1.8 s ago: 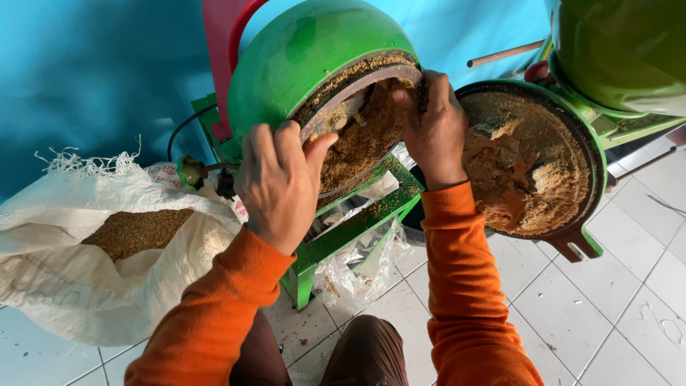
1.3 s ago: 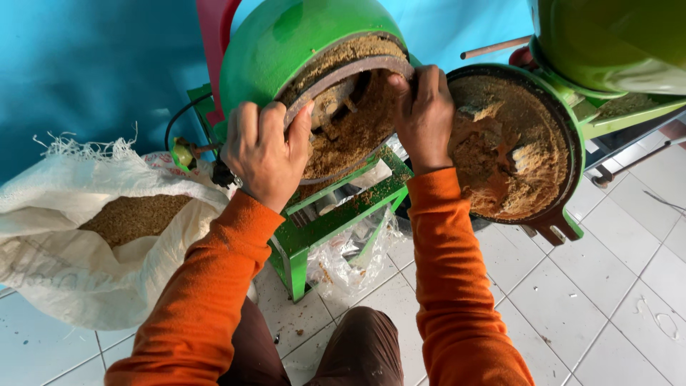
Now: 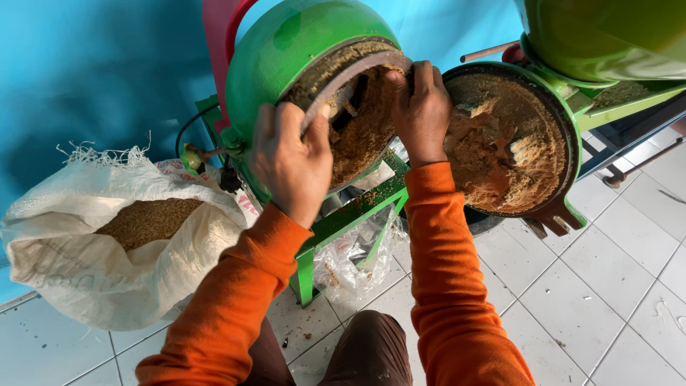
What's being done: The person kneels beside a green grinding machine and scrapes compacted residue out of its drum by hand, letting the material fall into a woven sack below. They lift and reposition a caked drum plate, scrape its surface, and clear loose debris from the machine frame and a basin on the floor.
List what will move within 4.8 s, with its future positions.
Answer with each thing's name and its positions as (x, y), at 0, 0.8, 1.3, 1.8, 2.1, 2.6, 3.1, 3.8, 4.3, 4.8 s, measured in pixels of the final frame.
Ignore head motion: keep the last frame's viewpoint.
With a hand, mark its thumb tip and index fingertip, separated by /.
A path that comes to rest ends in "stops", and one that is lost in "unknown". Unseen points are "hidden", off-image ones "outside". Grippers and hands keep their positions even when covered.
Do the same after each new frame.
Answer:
caked metal sieve ring: (354, 116) (354, 116) (362, 120) (362, 122) (359, 119) (356, 122) (363, 128) (390, 124) (393, 141) (416, 127)
left hand: (327, 111)/(304, 127) (326, 121)/(301, 130) (346, 127)/(319, 147) (353, 135)/(329, 156) (333, 118)/(308, 134) (337, 126)/(309, 143) (357, 136)/(330, 154) (372, 139)/(341, 156) (374, 155)/(322, 164) (109, 264)/(45, 311)
right hand: (391, 71)/(413, 77) (406, 90)/(425, 99) (416, 89)/(430, 89) (421, 89)/(436, 81) (423, 96)/(438, 77) (584, 201)/(564, 206) (563, 168)/(538, 165) (436, 175)/(413, 151) (452, 194)/(427, 161) (477, 179)/(447, 138)

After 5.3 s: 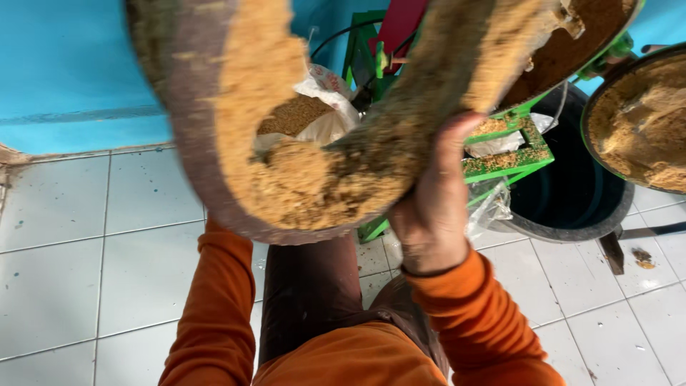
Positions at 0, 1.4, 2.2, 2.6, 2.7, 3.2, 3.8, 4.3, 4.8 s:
caked metal sieve ring: (332, 107) (286, 134) (294, 132) (291, 142) (291, 145) (297, 143) (284, 107) (283, 108) (287, 115)
white woven sack: (311, 113) (213, 101) (249, 113) (253, 99) stops
left hand: (243, 136)/(232, 144) (152, 134)/(161, 109) (294, 156)/(292, 159) (269, 132)/(266, 134) (271, 133)/(268, 136) (278, 122)/(271, 123) (251, 81)/(249, 88) (243, 74)/(242, 77) (245, 78)/(244, 78)
right hand: (483, 126)/(423, 87) (297, 107)/(295, 93) (288, 106)/(277, 84) (290, 111)/(282, 89) (288, 117)/(284, 95) (279, 120)/(286, 99) (307, 94)/(313, 69) (309, 93)/(312, 73) (312, 87)/(311, 83)

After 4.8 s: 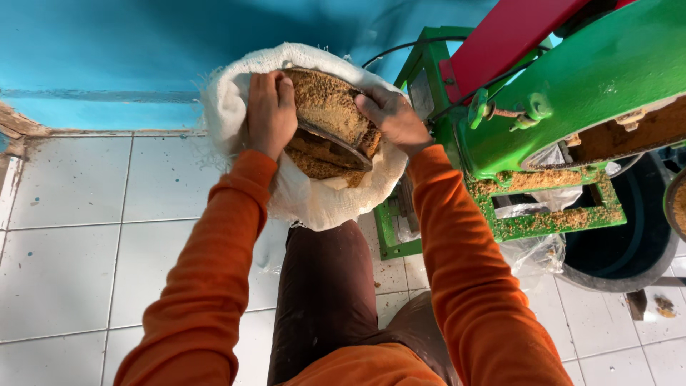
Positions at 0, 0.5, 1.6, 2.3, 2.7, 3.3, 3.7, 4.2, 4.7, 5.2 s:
caked metal sieve ring: (325, 120) (323, 116) (319, 115) (313, 112) (315, 111) (317, 115) (315, 113) (314, 113) (313, 103) (304, 114)
left hand: (286, 76)/(284, 75) (269, 54)/(258, 70) (293, 83)/(316, 101) (281, 62)/(301, 83) (286, 60)/(288, 71) (281, 50)/(289, 61) (286, 84)/(303, 118) (293, 75)/(308, 118) (283, 52)/(295, 94) (271, 90)/(295, 109)
right hand: (358, 96)/(355, 89) (358, 93)/(341, 97) (351, 87)/(342, 92) (353, 112)/(337, 109) (356, 108)/(332, 107) (372, 111)/(344, 109) (360, 97)/(339, 95) (356, 92)/(348, 86) (354, 110)/(340, 105) (348, 75)/(332, 82)

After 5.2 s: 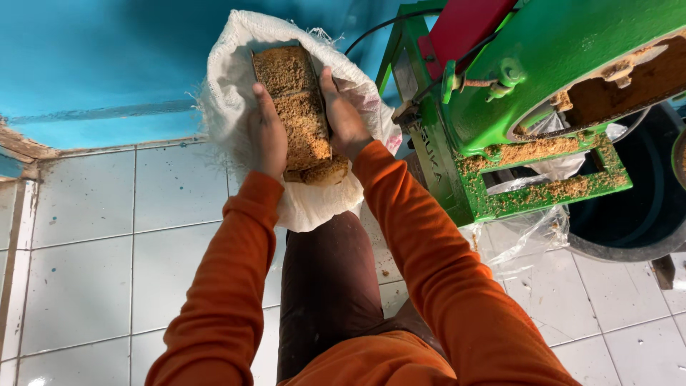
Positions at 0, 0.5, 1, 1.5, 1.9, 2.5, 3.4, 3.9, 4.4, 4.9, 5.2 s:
caked metal sieve ring: (295, 109) (304, 107) (301, 106) (302, 104) (304, 100) (301, 105) (309, 112) (316, 120) (301, 119) (293, 120) (288, 116)
left hand: (257, 89)/(286, 106) (266, 76)/(286, 87) (264, 70)/(295, 109) (263, 64)/(273, 68) (270, 58)/(274, 57) (274, 91)/(295, 100) (270, 97)/(291, 118) (273, 70)/(288, 80) (269, 62)/(282, 88) (267, 63)/(279, 95) (258, 62)/(271, 95)
right hand: (333, 65)/(320, 75) (332, 69)/(325, 68) (334, 78)/(311, 80) (340, 90)/(333, 95) (347, 94)/(321, 91) (342, 96)/(322, 96) (347, 68)/(327, 86) (344, 72)/(318, 75) (323, 69)/(318, 68) (317, 72)/(311, 80) (333, 84)/(331, 96)

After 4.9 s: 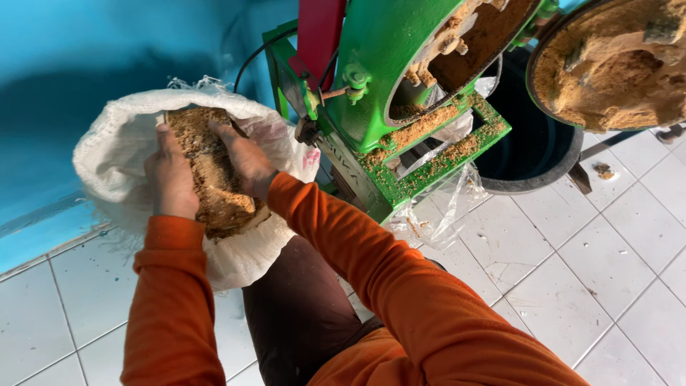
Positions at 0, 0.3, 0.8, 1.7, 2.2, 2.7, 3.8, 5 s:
caked metal sieve ring: (209, 169) (204, 168) (198, 167) (196, 170) (190, 171) (178, 171) (190, 171) (189, 168)
left hand: (158, 125)/(186, 151) (149, 126)/(177, 153) (142, 123)/(169, 147) (141, 127)/(165, 164) (137, 131)/(159, 158) (130, 134)/(143, 122) (134, 131)/(149, 167) (135, 126)/(152, 160)
right hand: (214, 117)/(213, 125) (236, 122)/(241, 133) (244, 167)/(239, 157) (429, 23)/(452, 7) (438, 95)/(440, 89) (441, 196)/(437, 186) (414, 101)/(441, 58) (492, 29)/(481, 35)

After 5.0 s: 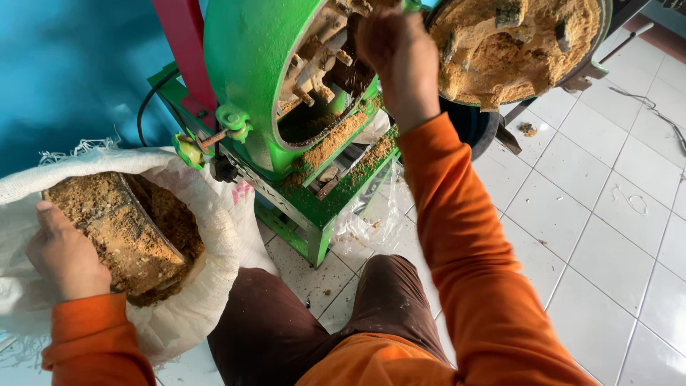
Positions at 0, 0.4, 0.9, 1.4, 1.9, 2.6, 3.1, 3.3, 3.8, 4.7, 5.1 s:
caked metal sieve ring: (116, 231) (116, 230) (123, 227) (122, 228) (117, 232) (117, 232) (115, 230) (114, 231) (118, 229) (109, 232) (88, 236)
pegged grinder rotor: (316, 59) (304, 78) (319, 51) (319, 51) (319, 51) (319, 51) (311, 55) (310, 56) (316, 53) (306, 56) (273, 65)
left hand: (36, 203)/(69, 234) (41, 200)/(73, 229) (46, 196)/(81, 226) (42, 197)/(77, 227) (39, 205)/(74, 234) (36, 207)/(72, 238) (35, 204)/(65, 239) (34, 203)/(67, 236) (42, 202)/(74, 225) (31, 210)/(66, 236) (5, 224)/(30, 246)
right hand: (383, 28)/(377, 33) outside/(305, 16) (268, 162)/(282, 162) (284, 175)/(298, 153) (290, 126)/(293, 113) (303, 133)/(299, 127) (317, 21)/outside (315, 16)/outside (374, 44)/(362, 3) (354, 44)/(357, 13) outside

